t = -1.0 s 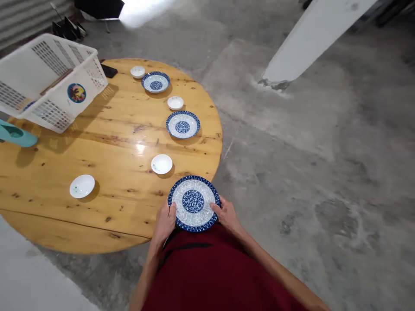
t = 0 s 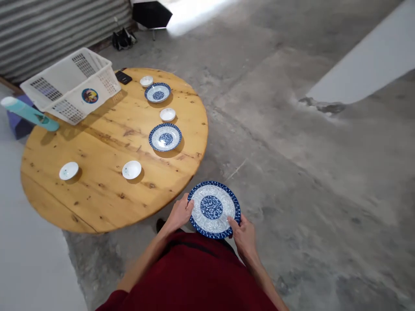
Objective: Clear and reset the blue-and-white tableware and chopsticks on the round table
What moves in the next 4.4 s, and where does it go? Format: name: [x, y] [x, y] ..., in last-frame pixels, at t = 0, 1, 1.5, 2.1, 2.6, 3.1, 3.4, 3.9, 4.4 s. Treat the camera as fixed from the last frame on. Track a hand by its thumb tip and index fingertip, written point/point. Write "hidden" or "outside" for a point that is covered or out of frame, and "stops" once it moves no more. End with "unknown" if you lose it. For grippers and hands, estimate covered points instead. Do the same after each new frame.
blue-and-white patterned plate: [213, 209] [186, 146] [168, 136] [165, 139] [165, 140] [164, 140] [163, 141] [170, 136] [190, 117]
left hand: [192, 200]/[194, 202] [169, 150]/[171, 156] [156, 145]/[158, 148] [154, 148]/[154, 152] [155, 148]/[153, 152] [153, 145]/[153, 151] [153, 141]/[155, 148] [159, 129]/[160, 139] [178, 116]/[177, 122]

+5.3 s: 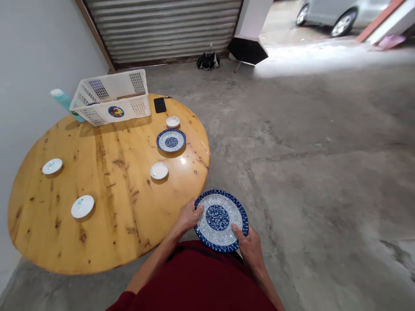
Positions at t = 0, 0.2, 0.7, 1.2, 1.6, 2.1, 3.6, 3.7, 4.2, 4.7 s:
blue-and-white patterned plate: [220, 220] [252, 206] [259, 177] [229, 148] [203, 137] [183, 133] [173, 141] [172, 141] [171, 141] [182, 136]
left hand: [202, 206]/[202, 207] [232, 195]/[230, 197] [239, 170]/[239, 177] [212, 149]/[214, 154] [189, 141]/[192, 146] [173, 141]/[176, 143] [164, 148]/[164, 150] [164, 148]/[165, 150] [164, 141]/[165, 149] [174, 133]/[173, 142]
right hand: [233, 223]/[233, 223] [267, 209]/[264, 211] [271, 175]/[267, 179] [237, 142]/[237, 147] [210, 130]/[210, 135] [187, 124]/[188, 129] [177, 133]/[175, 133] [177, 133]/[175, 133] [174, 133]/[174, 136] [184, 129]/[185, 133]

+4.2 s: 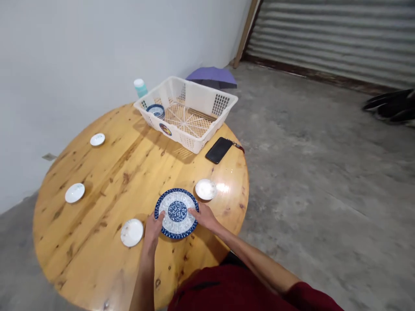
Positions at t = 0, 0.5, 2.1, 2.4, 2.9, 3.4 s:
blue-and-white patterned plate: [177, 213] [190, 227] [322, 200] [325, 165] [286, 107] [211, 87]
left hand: [166, 210]/[166, 212] [176, 223]/[174, 220] [294, 189]/[277, 185] [299, 164]/[284, 167] [261, 110]/[259, 123] [195, 100]/[198, 103]
right hand: [189, 208]/[190, 208] [203, 218]/[203, 220] [330, 196]/[314, 199] [327, 164]/[322, 171] [286, 110]/[283, 115] [211, 91]/[212, 90]

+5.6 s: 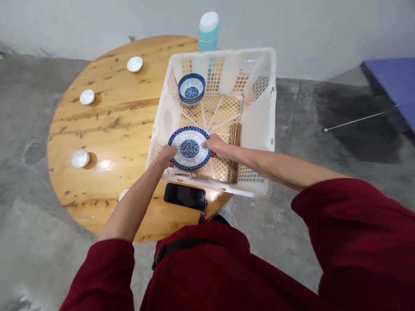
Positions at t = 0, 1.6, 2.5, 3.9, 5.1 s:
left hand: [177, 152]/[177, 152] [160, 184]/[160, 170] outside/[102, 297] outside/[15, 225] [33, 136]/[46, 138]
right hand: [203, 147]/[204, 145] [211, 135]/[211, 133] [107, 299]/[112, 289] [26, 232]/[29, 229] [42, 153]/[53, 155]

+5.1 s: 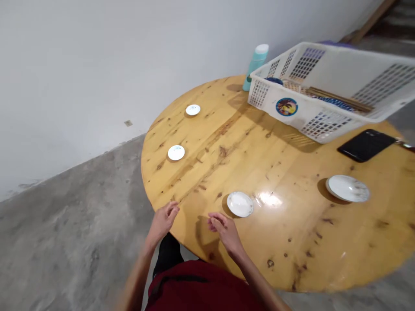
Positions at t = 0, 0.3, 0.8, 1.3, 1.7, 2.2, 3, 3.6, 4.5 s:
small white saucer: [193, 110] [193, 110] [193, 110] [194, 108] [183, 132] [177, 149] [180, 149] [206, 176] [246, 197]
left hand: [176, 207]/[179, 205] [167, 150]/[170, 153] [181, 115]/[181, 119] [187, 111]/[188, 111] [176, 129]/[175, 132] [172, 144]/[170, 148] [175, 143]/[175, 145] [199, 167]/[199, 169] [237, 188]/[238, 185]
right hand: [209, 217]/[208, 218] [200, 206]/[198, 209] unknown

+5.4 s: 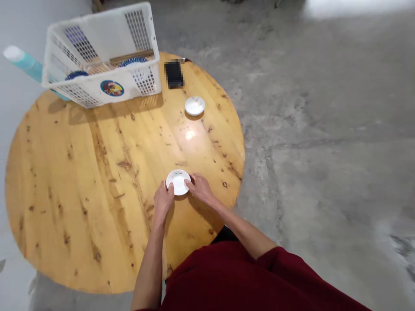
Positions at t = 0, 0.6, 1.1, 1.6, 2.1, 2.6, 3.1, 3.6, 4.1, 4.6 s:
small white saucer: [178, 182] [197, 205] [221, 236] [241, 240] [332, 199] [328, 162] [281, 111] [233, 97] [201, 97] [196, 103]
left hand: [170, 184]/[171, 185] [191, 208]/[189, 206] [210, 238]/[210, 234] [233, 245]/[232, 239] [320, 201]/[316, 202] [320, 166]/[317, 167] [276, 116]/[274, 119] [230, 105]/[228, 109] [202, 103]/[201, 107] [199, 108]/[194, 113]
right hand: [186, 180]/[185, 180] [207, 201]/[203, 199] [234, 239]/[227, 230] [256, 244]/[246, 233] [354, 201]/[332, 194] [347, 157]/[325, 159] [293, 104]/[281, 111] [240, 88]/[233, 97] [202, 89]/[199, 96] [197, 96]/[193, 102]

